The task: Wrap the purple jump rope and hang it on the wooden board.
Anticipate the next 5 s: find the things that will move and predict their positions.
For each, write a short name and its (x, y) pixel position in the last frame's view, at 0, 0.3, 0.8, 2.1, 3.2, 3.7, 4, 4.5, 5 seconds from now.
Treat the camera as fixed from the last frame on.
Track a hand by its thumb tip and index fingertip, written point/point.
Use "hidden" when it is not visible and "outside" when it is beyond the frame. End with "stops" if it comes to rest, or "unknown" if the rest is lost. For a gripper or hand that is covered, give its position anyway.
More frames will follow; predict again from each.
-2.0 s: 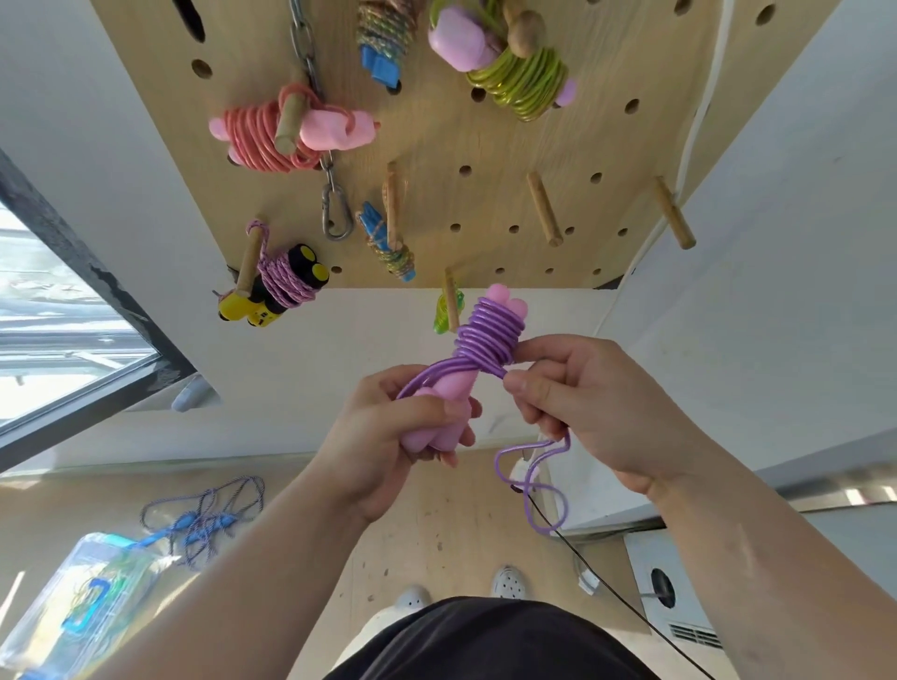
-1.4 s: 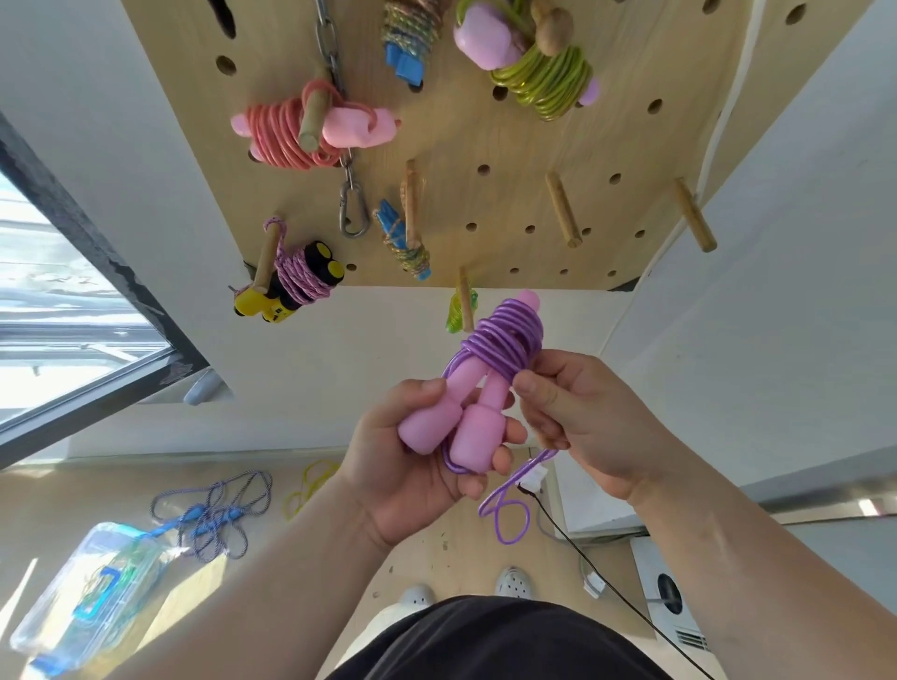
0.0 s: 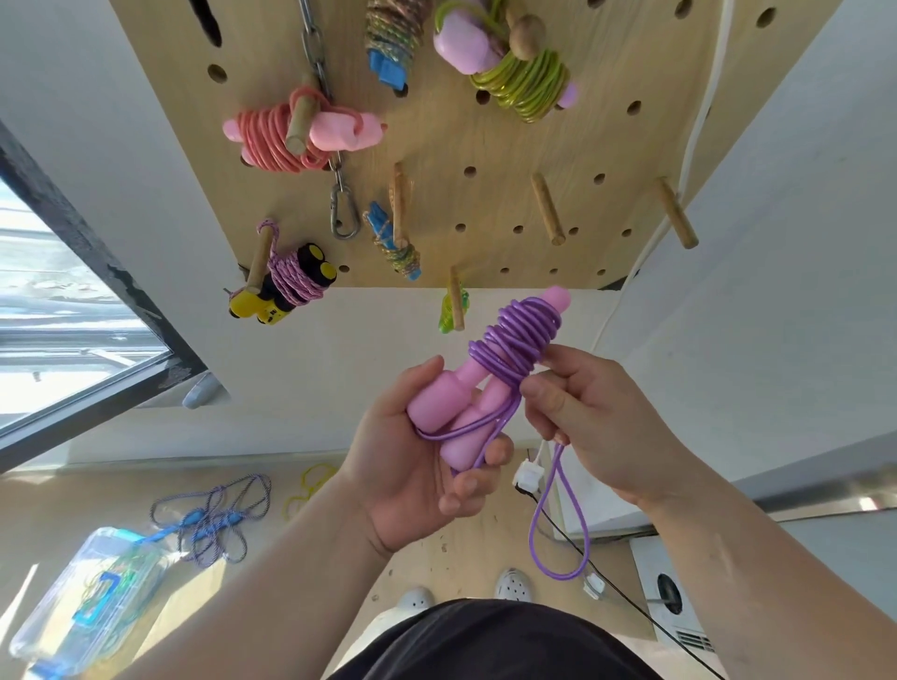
purple jump rope with pink handles: (493, 372) (498, 369) (492, 339) (518, 355) (722, 398) (723, 415) (732, 404) (734, 409) (783, 421)
left hand: (462, 363)/(526, 399) (448, 355)/(490, 397) (500, 400)/(464, 363) (500, 415)/(474, 362) (692, 375)/(678, 409) (684, 392)/(716, 433) (751, 472)/(688, 401) (767, 445)/(679, 437) (832, 439)/(785, 444)
right hand: (524, 377)/(502, 360) (522, 368)/(510, 390) (526, 357)/(512, 381) (530, 368)/(515, 374) (747, 409)/(730, 420) (757, 431)/(724, 419) (756, 411)/(746, 432) (768, 426)/(779, 453) (819, 451)/(754, 435)

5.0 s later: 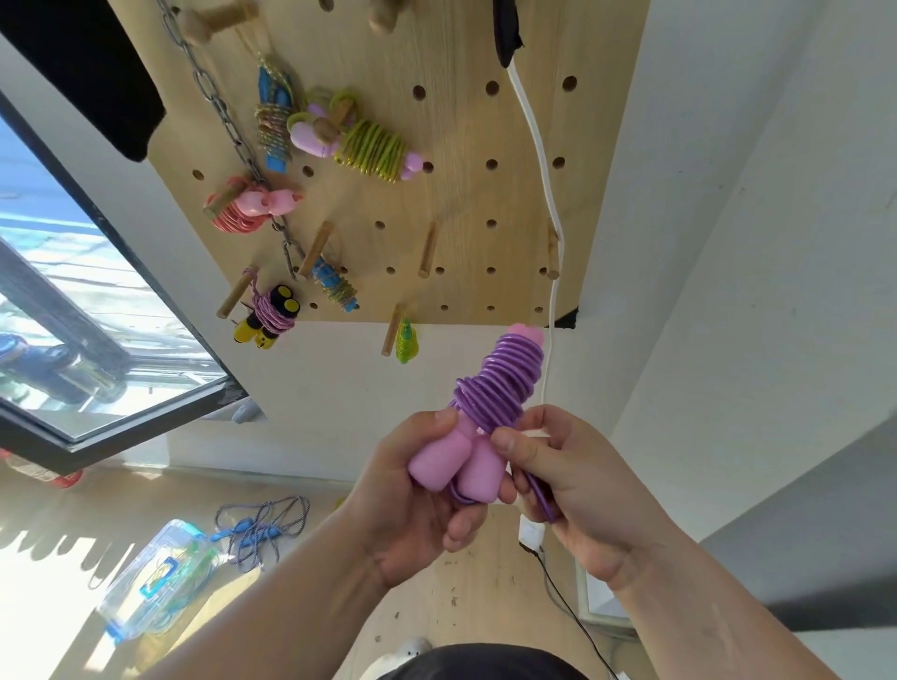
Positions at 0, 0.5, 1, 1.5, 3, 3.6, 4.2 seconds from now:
purple jump rope with pink handles: (485, 412) (495, 452) (460, 460) (450, 506) (475, 539) (479, 545) (469, 518)
left hand: (470, 418)/(510, 440) (516, 542)/(509, 393) (481, 407)/(457, 442) (482, 413)/(468, 453) (537, 515)/(508, 457) (526, 531)/(521, 477) (509, 546)/(500, 465)
right hand: (493, 437)/(499, 434) (516, 430)/(530, 476) (484, 476)/(512, 520) (487, 480)/(486, 503) (520, 469)/(506, 470) (552, 500)/(560, 492) (493, 482)/(508, 477)

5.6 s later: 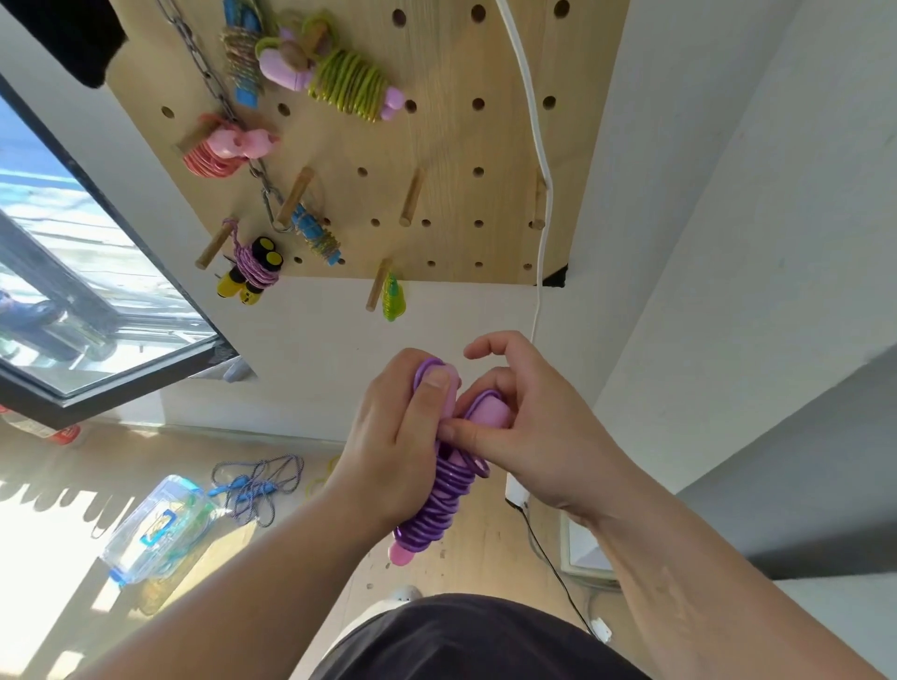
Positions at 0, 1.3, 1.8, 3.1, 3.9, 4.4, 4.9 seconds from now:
purple jump rope with pink handles: (448, 463) (409, 408) (444, 432) (372, 304) (362, 84) (378, 22) outside
left hand: (435, 366)/(455, 387) (457, 456)/(419, 374) (444, 432)/(438, 348) (366, 255)/(379, 262) outside/(322, 4) outside outside
right hand: (435, 429)/(462, 354) (456, 404)/(449, 390) (471, 366)/(469, 393) (391, 268)/(383, 260) outside outside outside

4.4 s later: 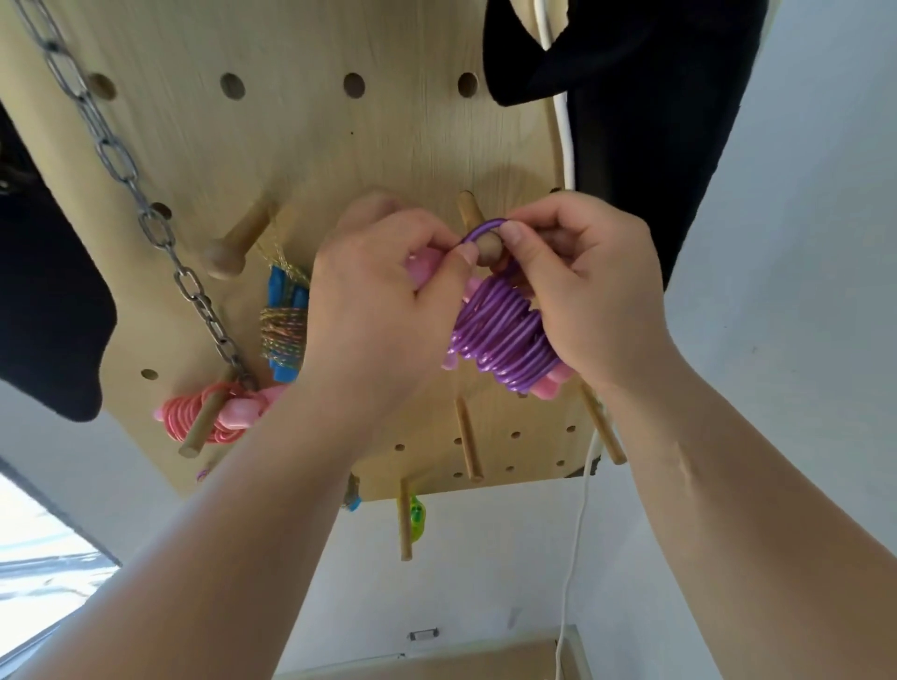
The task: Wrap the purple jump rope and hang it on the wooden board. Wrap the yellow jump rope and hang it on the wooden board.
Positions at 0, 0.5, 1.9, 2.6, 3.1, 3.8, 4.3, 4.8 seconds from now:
purple jump rope with pink handles: (493, 325) (468, 275) (477, 326) hidden hidden hidden hidden hidden
left hand: (454, 245)/(454, 257) (439, 212)/(417, 208) outside/(272, 651) outside outside outside outside outside
right hand: (509, 227)/(497, 225) (490, 201)/(484, 212) (435, 653)/(433, 587) outside outside outside outside outside

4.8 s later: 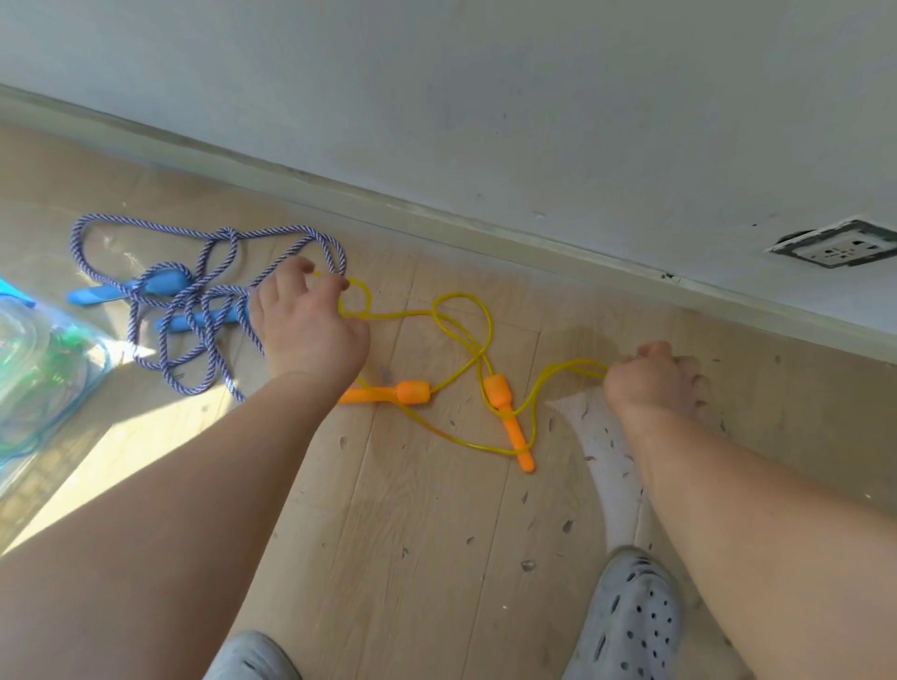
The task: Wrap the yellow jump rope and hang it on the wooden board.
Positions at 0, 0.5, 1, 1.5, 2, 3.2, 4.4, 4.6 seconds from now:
yellow jump rope with orange handles: (455, 386) (453, 393) (484, 403) hidden hidden hidden hidden hidden
left hand: (348, 324)/(341, 297) (395, 430)/(402, 415) (450, 443)/(484, 440) unknown
right hand: (630, 366)/(638, 358) (489, 401)/(484, 393) (598, 354)/(589, 326) unknown

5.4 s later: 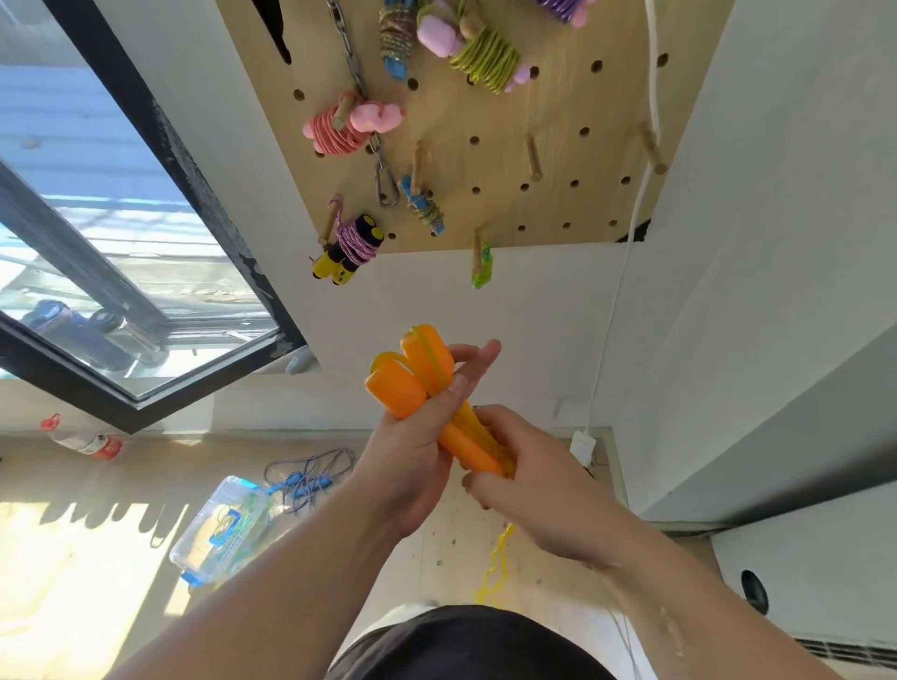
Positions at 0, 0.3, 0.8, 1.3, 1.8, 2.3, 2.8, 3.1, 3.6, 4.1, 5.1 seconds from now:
yellow jump rope with orange handles: (442, 407) (432, 407) (400, 436) (405, 439) (481, 427) (600, 408) (596, 412) (568, 405) (543, 378) (579, 418) (584, 334)
left hand: (476, 372)/(479, 358) (469, 404)/(450, 375) (397, 444)/(400, 407) (387, 450)/(395, 430) (459, 441)/(463, 425) (574, 412)/(576, 399) (571, 417)/(574, 402) (542, 416)/(549, 402) (525, 401)/(523, 385) (560, 448)/(561, 420) (568, 367)/(561, 350)
right hand: (459, 469)/(455, 433) (468, 450)/(470, 438) (441, 451)/(435, 444) (441, 452)/(433, 442) (476, 450)/(487, 420) (605, 390)/(600, 390) (619, 393)/(616, 403) (605, 390)/(589, 367) (607, 399)/(617, 413) (613, 403)/(624, 412) (639, 338)/(656, 345)

